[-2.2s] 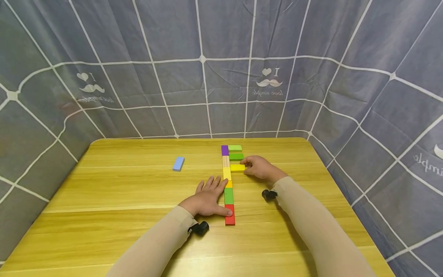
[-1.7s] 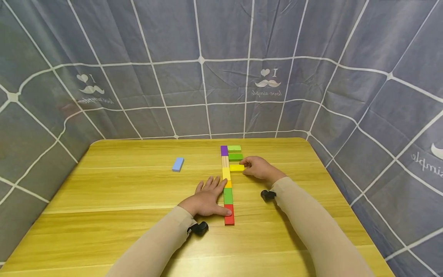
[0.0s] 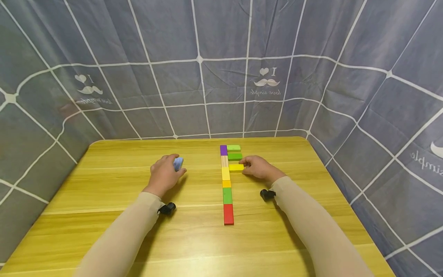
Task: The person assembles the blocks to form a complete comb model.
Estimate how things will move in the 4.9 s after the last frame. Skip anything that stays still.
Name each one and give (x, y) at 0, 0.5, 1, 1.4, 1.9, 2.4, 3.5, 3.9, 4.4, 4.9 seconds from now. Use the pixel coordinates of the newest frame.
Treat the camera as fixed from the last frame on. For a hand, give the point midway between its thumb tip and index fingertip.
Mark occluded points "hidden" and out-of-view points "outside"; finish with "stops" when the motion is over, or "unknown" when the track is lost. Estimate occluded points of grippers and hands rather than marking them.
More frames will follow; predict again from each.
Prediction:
light blue rectangular block: (178, 163) (177, 163) (177, 164) (177, 163) (177, 163) (177, 162) (220, 169) (232, 174) (237, 177) (239, 178)
left hand: (179, 163) (173, 167) (172, 168) (172, 167) (172, 166) (171, 166) (213, 172) (225, 176) (230, 178) (231, 178)

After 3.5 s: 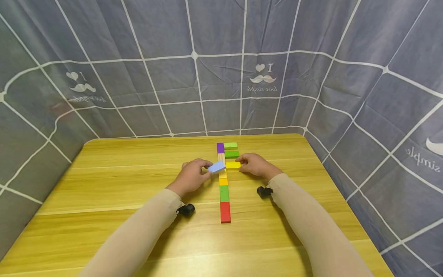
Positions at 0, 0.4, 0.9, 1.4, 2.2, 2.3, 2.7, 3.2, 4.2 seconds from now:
light blue rectangular block: (217, 167) (229, 172) (233, 175) (235, 176) stops
left hand: (210, 170) (221, 174) (226, 176) stops

